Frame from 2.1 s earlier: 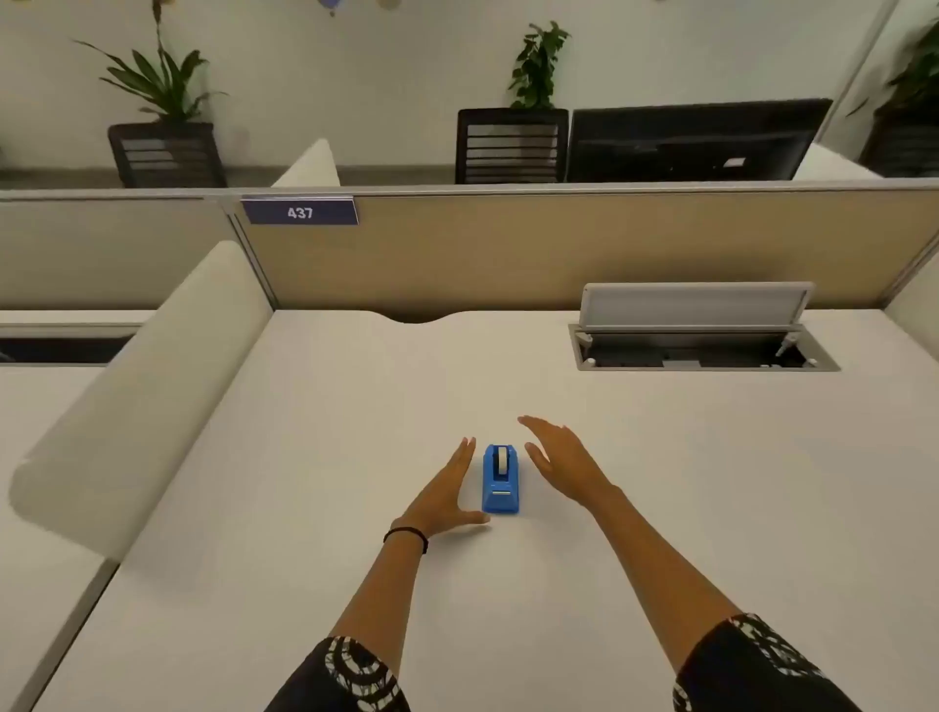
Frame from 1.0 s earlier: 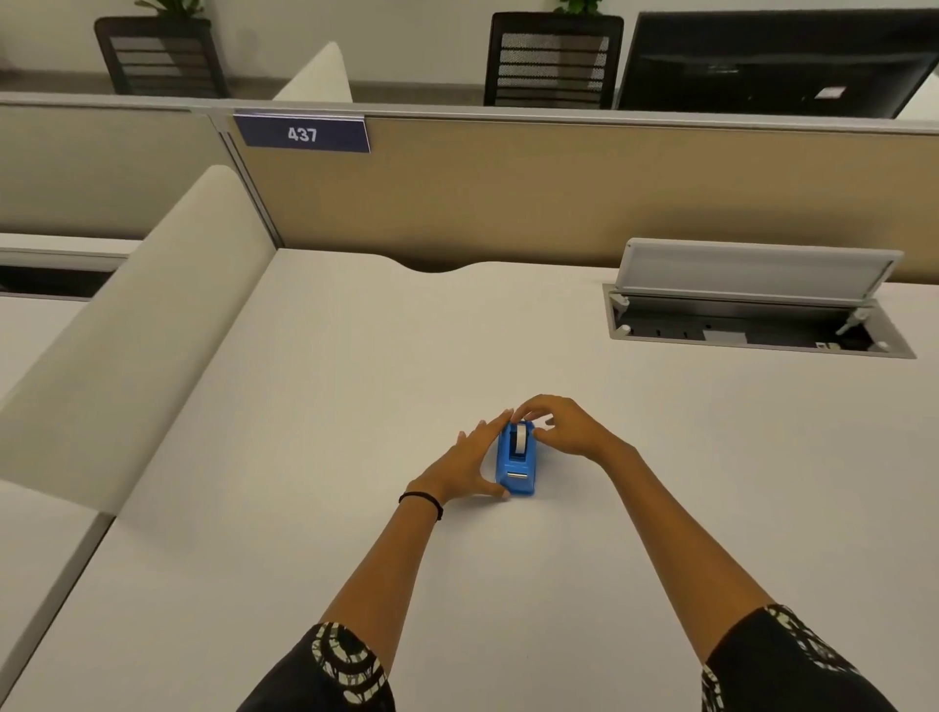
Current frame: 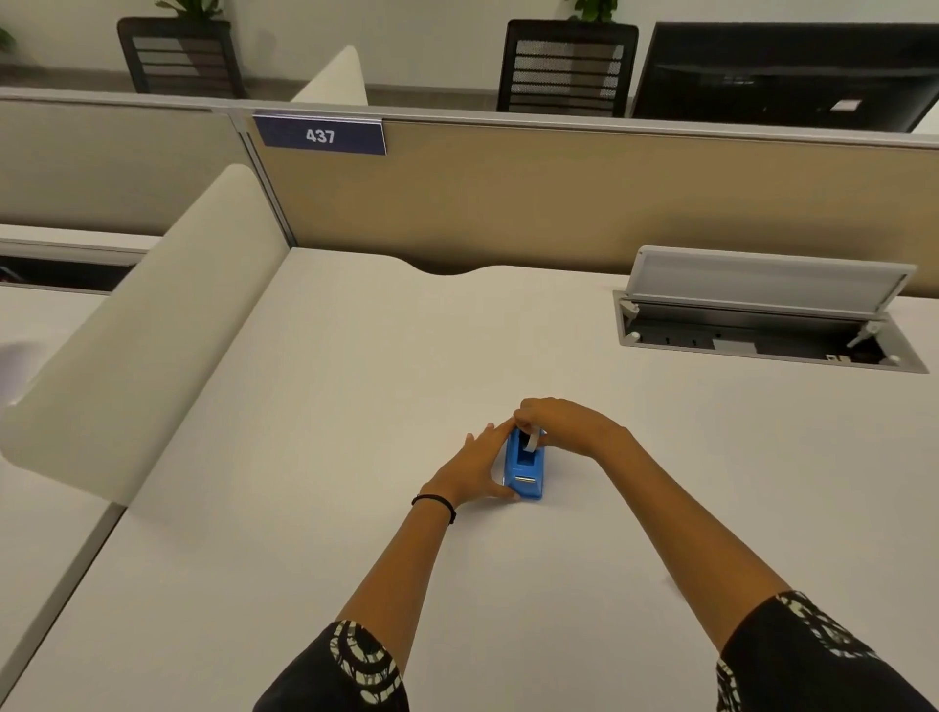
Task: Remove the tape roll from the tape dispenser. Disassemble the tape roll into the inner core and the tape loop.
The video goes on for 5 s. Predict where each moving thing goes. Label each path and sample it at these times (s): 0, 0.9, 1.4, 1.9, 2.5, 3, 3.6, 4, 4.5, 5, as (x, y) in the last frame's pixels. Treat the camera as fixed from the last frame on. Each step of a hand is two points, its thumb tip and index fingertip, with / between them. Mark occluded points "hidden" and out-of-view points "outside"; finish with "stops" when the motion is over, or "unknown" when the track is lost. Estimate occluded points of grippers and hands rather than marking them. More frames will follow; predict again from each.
thin white tape roll: (534, 437) (556, 420) (563, 513) (555, 553) (545, 531) (548, 537) (536, 529) (545, 529) (581, 513) (662, 433)
black plastic inner core: hidden (558, 425) (563, 514) (554, 554) (545, 530) (547, 536) (561, 537) (594, 531) (616, 519) (688, 440)
left hand: (524, 492)/(512, 420) (527, 423)/(543, 412) (549, 504)/(561, 485) (549, 551)/(550, 534) (535, 524)/(535, 505) (539, 523)/(545, 516) (531, 518)/(530, 509) (532, 521)/(532, 513) (541, 519)/(543, 507) (518, 524)/(529, 522)
right hand: (533, 436)/(532, 433) (555, 423)/(563, 408) (562, 505)/(566, 496) (557, 532)/(554, 525) (575, 529)/(555, 515) (546, 542)/(549, 522) (557, 546)/(557, 530) (595, 517)/(579, 520) (588, 504)/(589, 517) (664, 436)/(670, 445)

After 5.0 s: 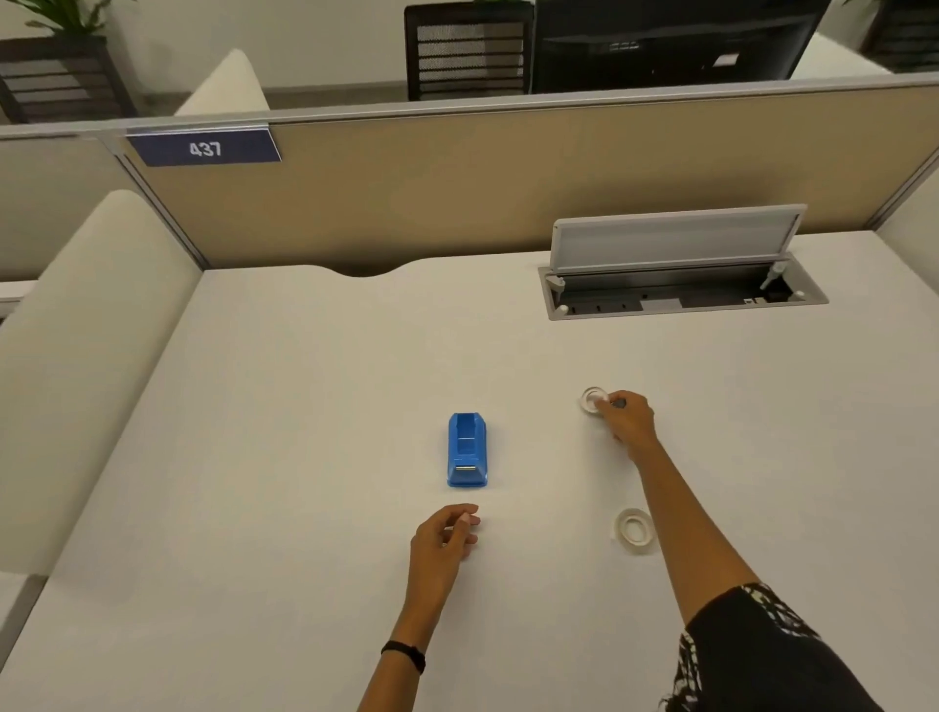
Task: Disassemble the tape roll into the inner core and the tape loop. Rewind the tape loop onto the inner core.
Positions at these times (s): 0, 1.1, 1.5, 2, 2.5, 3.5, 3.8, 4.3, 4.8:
black plastic inner core: (619, 402) (592, 505) (546, 581) (538, 586) (523, 561) (493, 520) (496, 527) stops
thicker cream tape roll: (634, 529) (634, 529) (634, 529) (634, 529) (633, 530) (534, 528) (510, 530) stops
left hand: (464, 514)/(476, 509) (505, 543)/(523, 537) (539, 578)/(537, 565) (526, 580)/(534, 568) (507, 563)/(519, 543) (479, 519)/(489, 502) (487, 519)/(497, 504) (492, 525)/(499, 509) (485, 516)/(496, 502)
right hand: (597, 402)/(604, 410) (578, 511)/(573, 483) (530, 588)/(525, 560) (586, 579)/(578, 545) (630, 558)/(622, 515) (529, 549)/(526, 510) (506, 548)/(503, 508) stops

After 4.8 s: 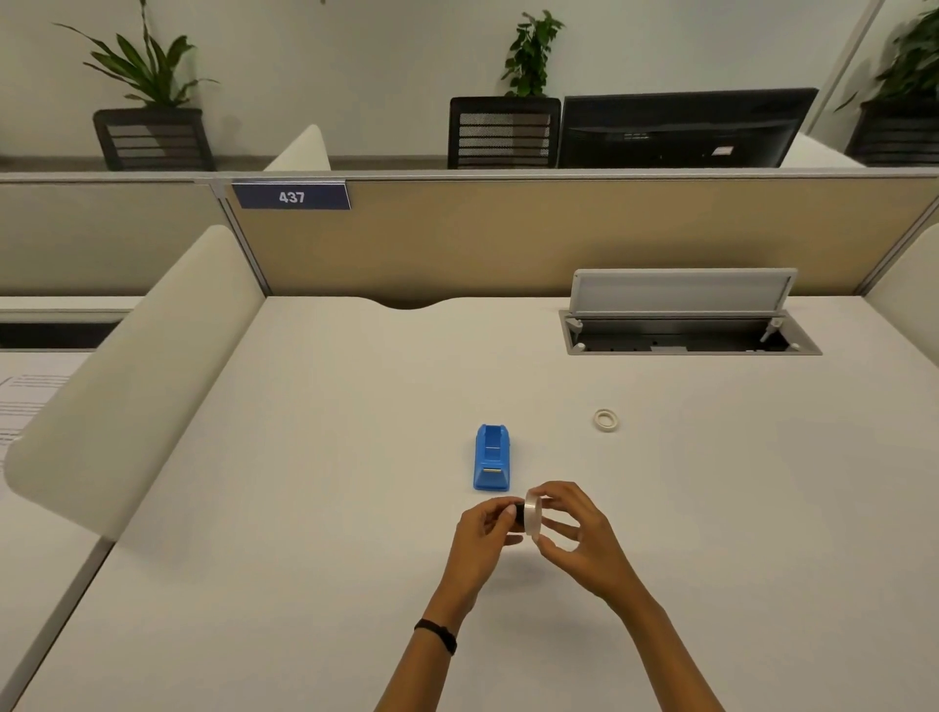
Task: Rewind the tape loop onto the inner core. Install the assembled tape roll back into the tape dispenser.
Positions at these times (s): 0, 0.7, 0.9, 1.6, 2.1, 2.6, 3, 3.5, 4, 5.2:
thicker cream tape roll: (533, 514) (524, 513) (523, 513) (508, 515) (501, 436) (484, 433) (488, 435) stops
left hand: (511, 505)/(520, 495) (516, 507)/(520, 499) (514, 508)/(520, 501) (494, 508)/(498, 504) (499, 484)/(470, 427) (504, 478)/(487, 425) (500, 481)/(479, 424) stops
right hand: (525, 535)/(530, 491) (518, 530)/(519, 490) (516, 531)/(518, 490) (496, 531)/(501, 487) (493, 447)/(492, 421) (484, 439)/(473, 409) (487, 440)/(477, 410) (493, 445)/(480, 413) (491, 452)/(492, 426) (490, 447)/(489, 427)

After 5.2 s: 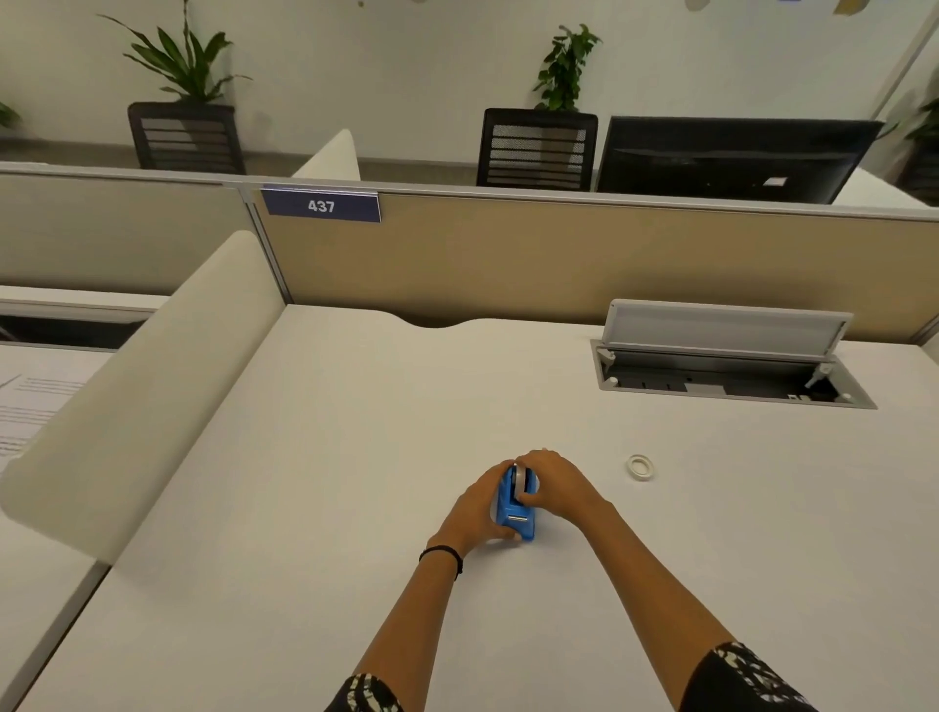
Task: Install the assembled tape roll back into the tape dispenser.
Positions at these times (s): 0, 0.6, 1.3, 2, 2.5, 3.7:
right hand: (516, 492)/(516, 469) (518, 474)/(516, 461) (523, 479)/(527, 482) (523, 529)/(525, 512) (524, 544)/(521, 525) (519, 551)/(522, 541)

